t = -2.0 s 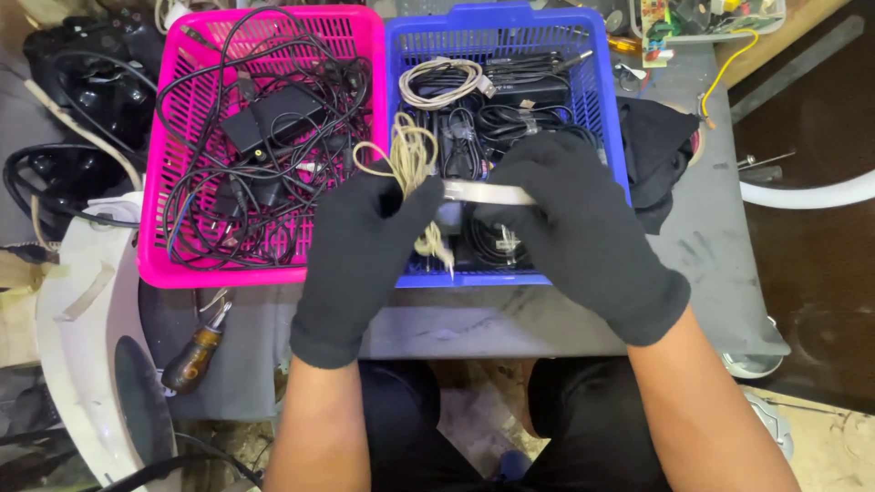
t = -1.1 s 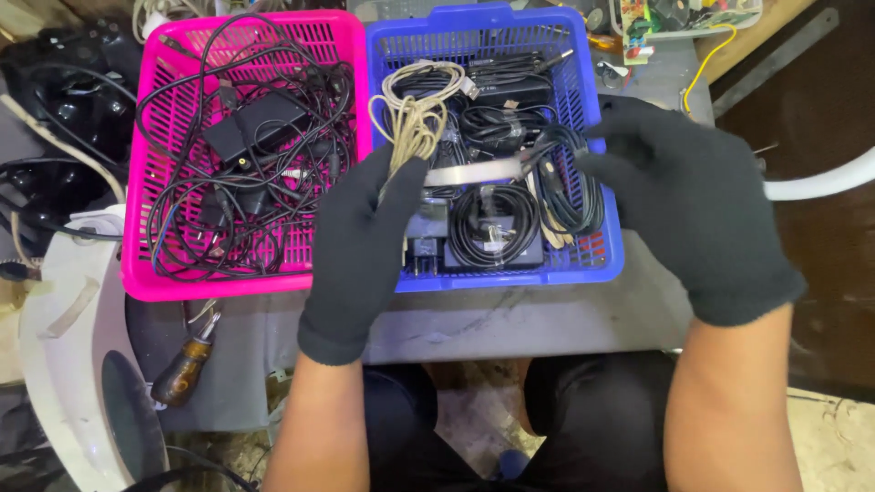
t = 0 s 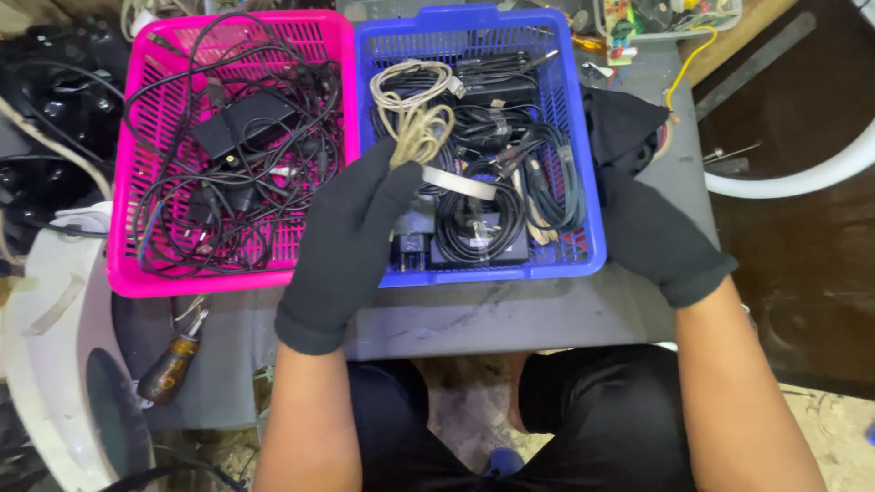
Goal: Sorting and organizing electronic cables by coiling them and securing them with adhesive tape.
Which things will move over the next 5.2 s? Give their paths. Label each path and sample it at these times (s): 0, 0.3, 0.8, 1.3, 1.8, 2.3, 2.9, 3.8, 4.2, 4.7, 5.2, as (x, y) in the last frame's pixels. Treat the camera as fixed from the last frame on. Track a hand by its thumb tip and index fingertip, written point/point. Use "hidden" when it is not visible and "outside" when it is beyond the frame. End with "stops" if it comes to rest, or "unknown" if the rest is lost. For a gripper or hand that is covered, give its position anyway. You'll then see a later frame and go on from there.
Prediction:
coiled beige audio cable: (418, 144) (421, 160) (395, 153) (400, 147) (402, 151) (411, 148) (409, 140) (414, 140) (417, 140) (366, 155) (395, 164)
roll of clear adhesive tape: (458, 183) (462, 192) (446, 199) (446, 195) (433, 190) (441, 188) (435, 180) (436, 181) (439, 179) (473, 178) (481, 176)
red utility knife: hidden (621, 257) (640, 224) (601, 196) (490, 208) (479, 198) (460, 188) (449, 199) (443, 199) (499, 160) (491, 166)
left hand: (410, 178)/(404, 145) (423, 185)/(416, 154) (409, 163)/(416, 170) (405, 162)/(405, 156) (403, 165)/(423, 150) (411, 160)/(432, 127) (414, 155)/(427, 123) (425, 159)/(408, 95) (424, 159)/(407, 100) (372, 147)/(408, 155) (402, 157)/(392, 218)
right hand: (574, 216)/(568, 179) (579, 217)/(604, 261) (639, 226)/(621, 247) (587, 235)/(578, 194) (492, 226)/(509, 175) (479, 211)/(473, 167) (452, 202)/(462, 161) (437, 198)/(469, 190) (436, 194)/(463, 179) (490, 156)/(493, 158) (488, 170)/(498, 164)

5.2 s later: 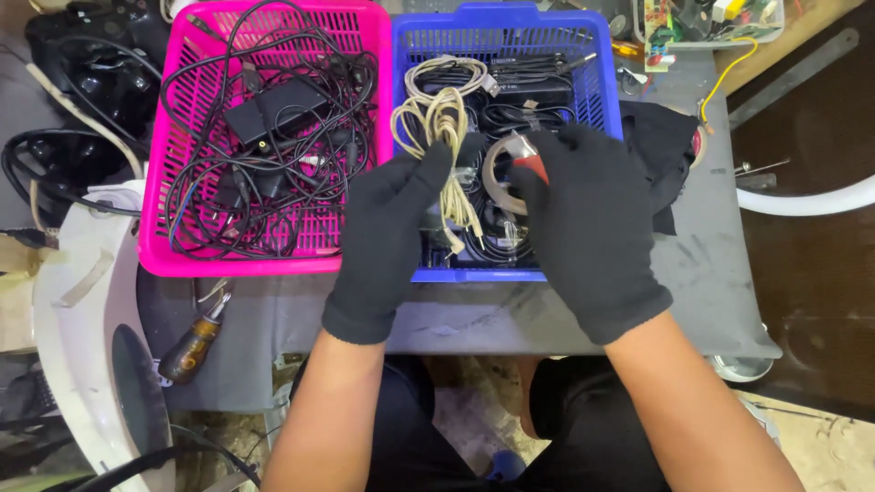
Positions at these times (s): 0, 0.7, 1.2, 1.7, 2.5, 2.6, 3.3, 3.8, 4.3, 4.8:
coiled beige audio cable: (443, 157) (461, 175) (499, 168) (503, 150) (457, 81) (494, 70) (504, 50) (493, 55) stops
roll of clear adhesive tape: (517, 175) (535, 147) (535, 147) (535, 147) (530, 136) (540, 115) (617, 84) (615, 83) (677, 98) (670, 92)
red utility knife: (533, 165) (595, 151) stops
left hand: (443, 151)/(428, 212) (454, 161)/(415, 223) (481, 159)/(473, 107) (513, 190)/(510, 163) (457, 111)/(438, 105) (475, 95)/(460, 92) (456, 61)/(465, 61) (492, 212)/(487, 216) (521, 185)/(508, 200) (595, 210)/(545, 247)
right hand: (523, 170)/(533, 164) (493, 181)/(486, 174) (489, 196)/(478, 175) (522, 183)/(513, 178) (534, 167)/(542, 200) (554, 151)/(542, 156) (639, 118)/(611, 124) (607, 130)/(600, 123) (690, 86)/(689, 106) (730, 92)/(657, 128)

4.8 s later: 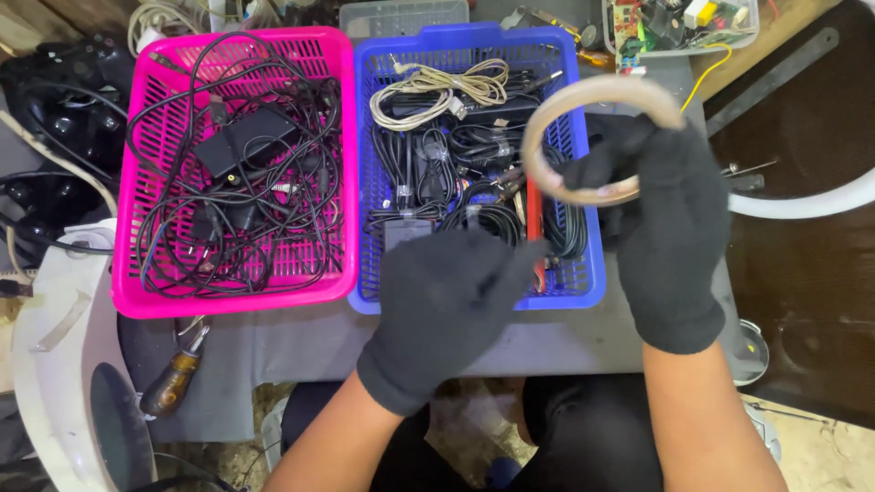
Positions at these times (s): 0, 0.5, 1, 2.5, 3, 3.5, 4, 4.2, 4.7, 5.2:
roll of clear adhesive tape: (603, 139) (505, 210) (485, 200) (486, 194) (431, 201) (428, 230) (422, 226) (422, 231) (419, 239) (415, 228)
left hand: (542, 252)/(496, 288) (376, 249)/(449, 203) (439, 203)/(442, 186) (477, 237)/(465, 225) (389, 188)/(392, 141) (388, 207)/(423, 160) (410, 189)/(423, 156) (409, 191)/(416, 158) (395, 206)/(399, 161) (411, 207)/(388, 173)
right hand: (667, 133)/(606, 162) (577, 184)/(524, 220) (553, 195)/(505, 204) (541, 172)/(536, 225) (487, 231)/(470, 186) (472, 246)/(434, 217) (465, 261)/(465, 287) (462, 263)/(455, 284) (474, 275)/(434, 216) (461, 274)/(448, 281)

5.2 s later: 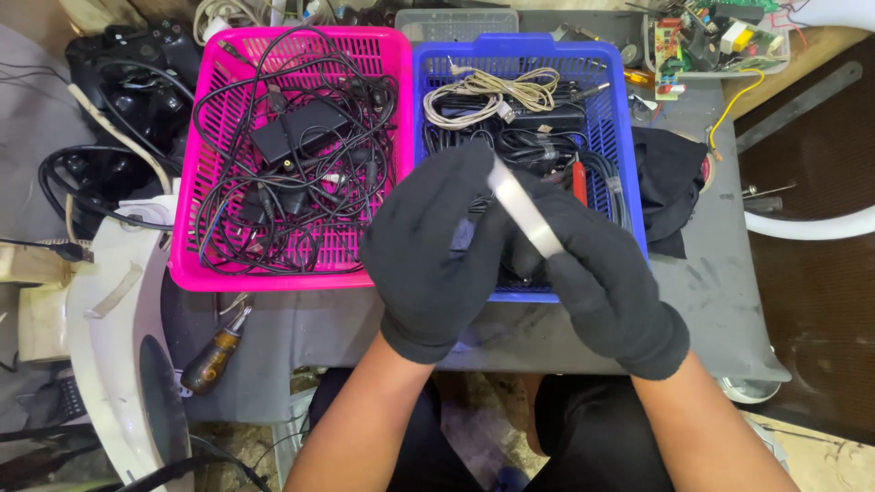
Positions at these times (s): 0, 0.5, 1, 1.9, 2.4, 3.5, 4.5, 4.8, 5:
roll of clear adhesive tape: (522, 208) (540, 193) (545, 217) (543, 221) (567, 192) (531, 195) (503, 201) (506, 203) (504, 209)
left hand: (497, 195)/(482, 160) (511, 218)/(551, 199) (501, 196)/(517, 160) (499, 214)/(537, 173) (552, 204)/(586, 182) (492, 187)/(530, 147) (466, 191)/(471, 165) (473, 188)/(483, 163) (477, 189)/(493, 166)
right hand: (556, 255)/(526, 267) (568, 240)/(549, 258) (571, 251)/(533, 264) (557, 253)/(514, 234) (601, 228)/(577, 191) (559, 213)/(530, 172) (546, 225)/(524, 201) (524, 220)/(502, 208) (527, 222)/(492, 223)

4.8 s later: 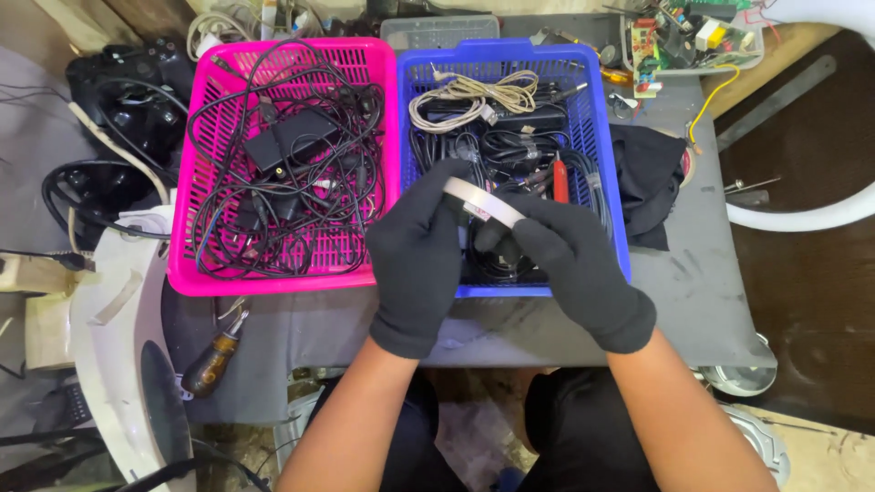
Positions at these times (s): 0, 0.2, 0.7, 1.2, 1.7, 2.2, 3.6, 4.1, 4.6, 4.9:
roll of clear adhesive tape: (484, 202) (483, 208) (483, 205) (489, 208) (491, 213) (497, 215) (492, 218) stops
left hand: (453, 189)/(460, 165) (457, 189)/(470, 167) (456, 191)/(457, 167) (464, 190)/(466, 167) (467, 190)/(474, 171) stops
right hand: (501, 218)/(482, 207) (506, 220)/(474, 222) (517, 221)/(483, 229) (518, 224)/(495, 260) (528, 235)/(487, 241) (529, 236)/(488, 241) (517, 249)/(475, 249) (506, 240)/(473, 245) stops

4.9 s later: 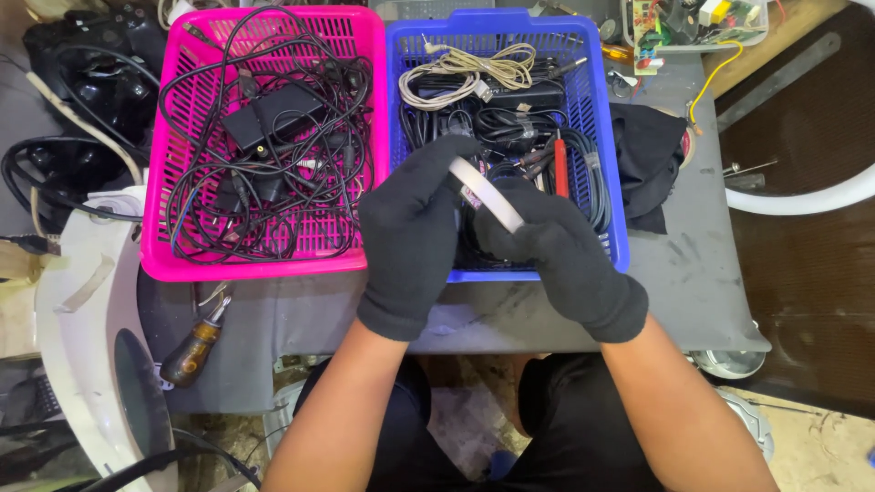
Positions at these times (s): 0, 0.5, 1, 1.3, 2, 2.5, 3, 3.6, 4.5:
roll of clear adhesive tape: (485, 194) (488, 192) (484, 191) (484, 194) (483, 190) (543, 138) (562, 124) (532, 139) (565, 127)
left hand: (467, 163)/(475, 146) (468, 167)/(476, 148) (463, 166)/(474, 147) (462, 165)/(475, 147) (459, 157)/(472, 136) (462, 154)/(467, 118) (537, 171)/(506, 101) (503, 183)/(497, 154) (526, 157)/(514, 157)
right hand: (505, 222)/(474, 227) (504, 227)/(474, 224) (522, 216)/(495, 202) (530, 212)/(503, 193) (542, 204)/(514, 173) (564, 165)/(514, 142) (588, 154)/(544, 122) (546, 173)/(519, 133) (583, 161)/(559, 117)

